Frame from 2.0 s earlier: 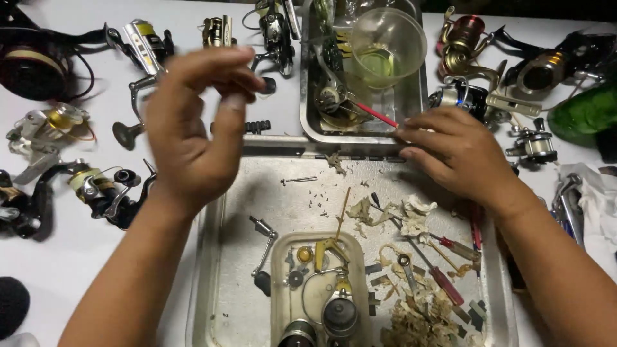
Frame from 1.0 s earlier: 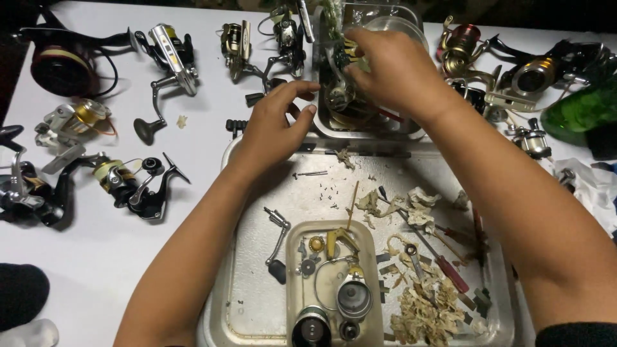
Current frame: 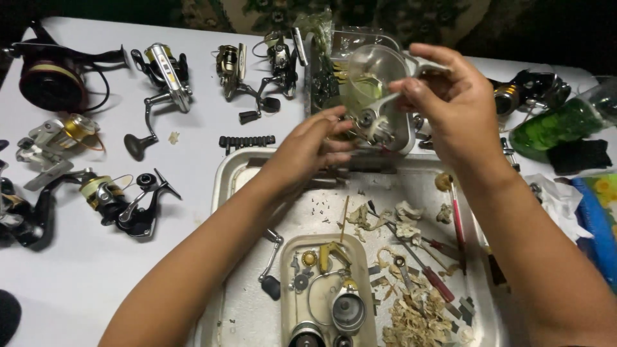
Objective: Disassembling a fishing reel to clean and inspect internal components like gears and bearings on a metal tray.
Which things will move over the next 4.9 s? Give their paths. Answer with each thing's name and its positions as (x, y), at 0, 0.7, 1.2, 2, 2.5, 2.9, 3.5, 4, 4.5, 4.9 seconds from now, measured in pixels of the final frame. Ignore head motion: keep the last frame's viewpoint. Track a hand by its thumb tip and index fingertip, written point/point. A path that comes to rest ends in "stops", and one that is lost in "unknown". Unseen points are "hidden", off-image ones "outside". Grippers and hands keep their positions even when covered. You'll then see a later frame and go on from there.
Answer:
silver fishing reel body: (374, 116) (413, 161) (404, 159) (399, 177) (399, 178) (405, 176) (413, 185) (410, 187) (409, 183) (409, 180)
left hand: (335, 118)/(346, 110) (378, 168)/(387, 148) (373, 174)/(375, 133) (380, 194)/(385, 150) (377, 198)/(380, 154) (386, 188)/(394, 155) (384, 195)/(398, 173) (379, 197)/(395, 177) (391, 194)/(397, 180) (384, 180)/(395, 158)
right hand: (404, 85)/(412, 53) (438, 143)/(439, 118) (430, 144)/(435, 121) (428, 157)/(441, 146) (427, 158)/(441, 147) (428, 156)/(437, 137) (415, 162)/(419, 133) (412, 165)/(420, 130) (411, 162)/(412, 131) (432, 156)/(441, 129)

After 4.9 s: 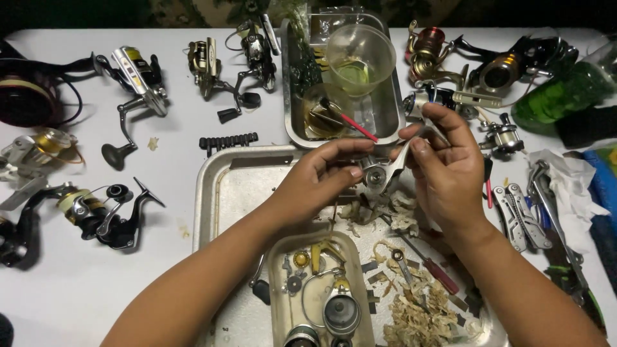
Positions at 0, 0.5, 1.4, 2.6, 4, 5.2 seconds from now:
silver fishing reel body: (380, 173) (381, 163) (393, 160) (399, 160) (353, 186) (258, 184)
left hand: (362, 173)/(374, 148) (359, 170)/(373, 144) (355, 168)/(361, 130) (361, 183)/(366, 137) (346, 202)/(351, 148) (254, 202)/(253, 163)
right hand: (415, 143)/(424, 113) (415, 135)/(421, 112) (420, 135)/(427, 111) (412, 142)/(416, 121) (372, 136)/(380, 111) (274, 196)/(280, 190)

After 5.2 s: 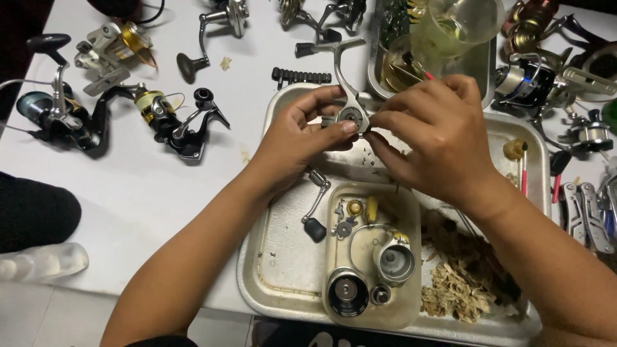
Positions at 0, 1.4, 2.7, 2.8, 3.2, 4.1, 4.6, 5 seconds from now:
silver fishing reel body: (352, 114) (338, 117) (321, 110) stops
small black gear: (343, 228) (343, 228) (343, 228) (343, 228) (343, 228) (343, 228) (353, 219) (362, 210)
left hand: (352, 128)/(345, 93) (347, 131)/(322, 71) (332, 121)/(316, 71) (332, 121)/(317, 72) (329, 117)/(320, 77) (335, 119)/(331, 93) (337, 227)/(343, 231) (324, 228)/(337, 235)
right hand: (365, 130)/(375, 123) (421, 160)/(434, 152) (417, 160)/(413, 142) (418, 161)/(414, 143) (418, 163)/(414, 146) (419, 159)/(417, 142) (425, 154)/(422, 141) (427, 156)/(423, 141)

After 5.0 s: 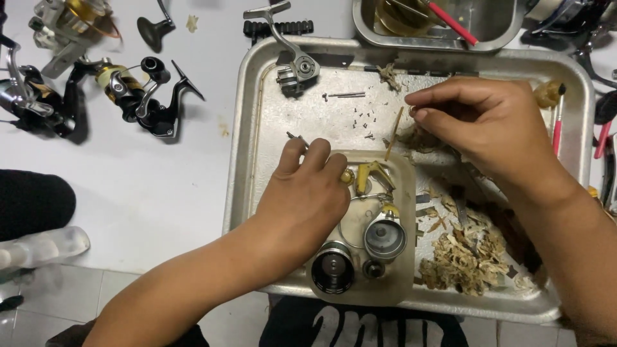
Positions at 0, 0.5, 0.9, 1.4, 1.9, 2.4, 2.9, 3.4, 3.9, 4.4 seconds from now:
small black gear: (343, 182) (351, 169) (388, 99) (393, 111) (395, 113) (346, 104) (308, 127) (317, 147) hidden hidden
left hand: (304, 203)/(319, 210) (347, 169)/(346, 168) (376, 98)/(383, 104) (384, 110)/(390, 112) (386, 113)/(392, 114) (334, 102)/(340, 105) (298, 126)/(309, 115) (308, 149)/(323, 133) (326, 181)/(339, 155) (327, 187)/(330, 187)
right hand: (415, 116)/(410, 97) (418, 120)/(412, 97) (419, 117)/(418, 100) (401, 120)/(404, 102) (400, 120)/(403, 99) (423, 101)/(423, 95) (424, 97)/(432, 83) (431, 87)/(432, 75) (421, 91)/(436, 63) (426, 89)/(432, 67)

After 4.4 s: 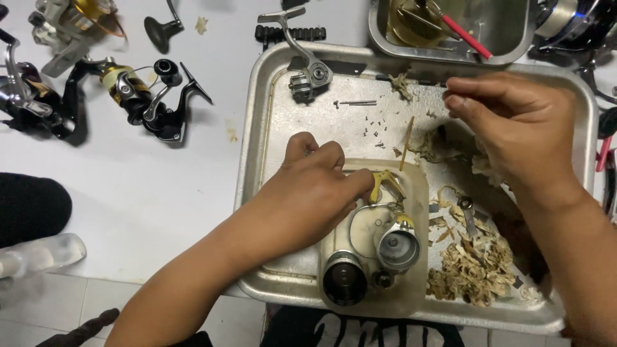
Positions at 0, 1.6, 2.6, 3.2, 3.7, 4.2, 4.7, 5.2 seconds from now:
left hand: (345, 199)/(350, 200) (433, 66)/(441, 30) (443, 115)/(434, 114) (384, 118)/(401, 101) (302, 87)/(303, 73) (307, 100)/(320, 66) (307, 99)/(317, 73) (316, 106)/(326, 51)
right hand: (447, 104)/(454, 83) (439, 113)/(438, 94) (437, 135)/(424, 108) (446, 124)/(431, 116) (445, 110)/(444, 97) (452, 107)/(449, 95) (452, 108)/(447, 96) (466, 103)/(452, 99)

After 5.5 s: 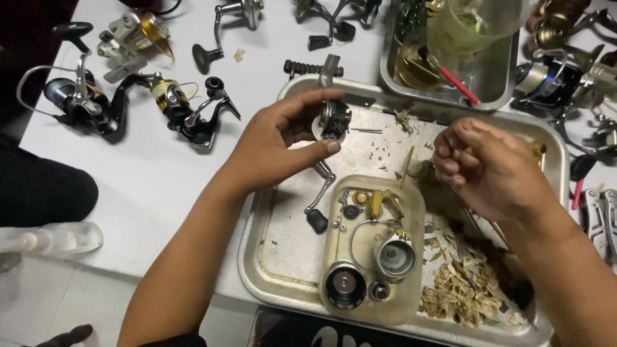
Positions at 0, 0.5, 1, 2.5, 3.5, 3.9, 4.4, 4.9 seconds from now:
silver fishing reel body: (333, 116) (320, 124) (320, 129) (329, 138) (323, 133) (322, 137) (322, 140) (325, 142)
small black gear: (351, 211) (351, 211) hidden (392, 160) (353, 154) (355, 157) (355, 159) (359, 162)
left hand: (338, 148)/(343, 92) (332, 151)/(332, 97) (330, 157)/(330, 104) (344, 167)/(354, 117) (346, 155)/(345, 114) (346, 155)/(345, 115) (346, 160)/(349, 116) (349, 166)/(350, 120)
right hand: (461, 130)/(478, 160) (369, 207)/(365, 200) (367, 213)/(365, 211) (401, 167)/(401, 156) (388, 156)/(372, 138) (365, 160)/(358, 148) (364, 161)/(359, 146) (362, 167)/(359, 145)

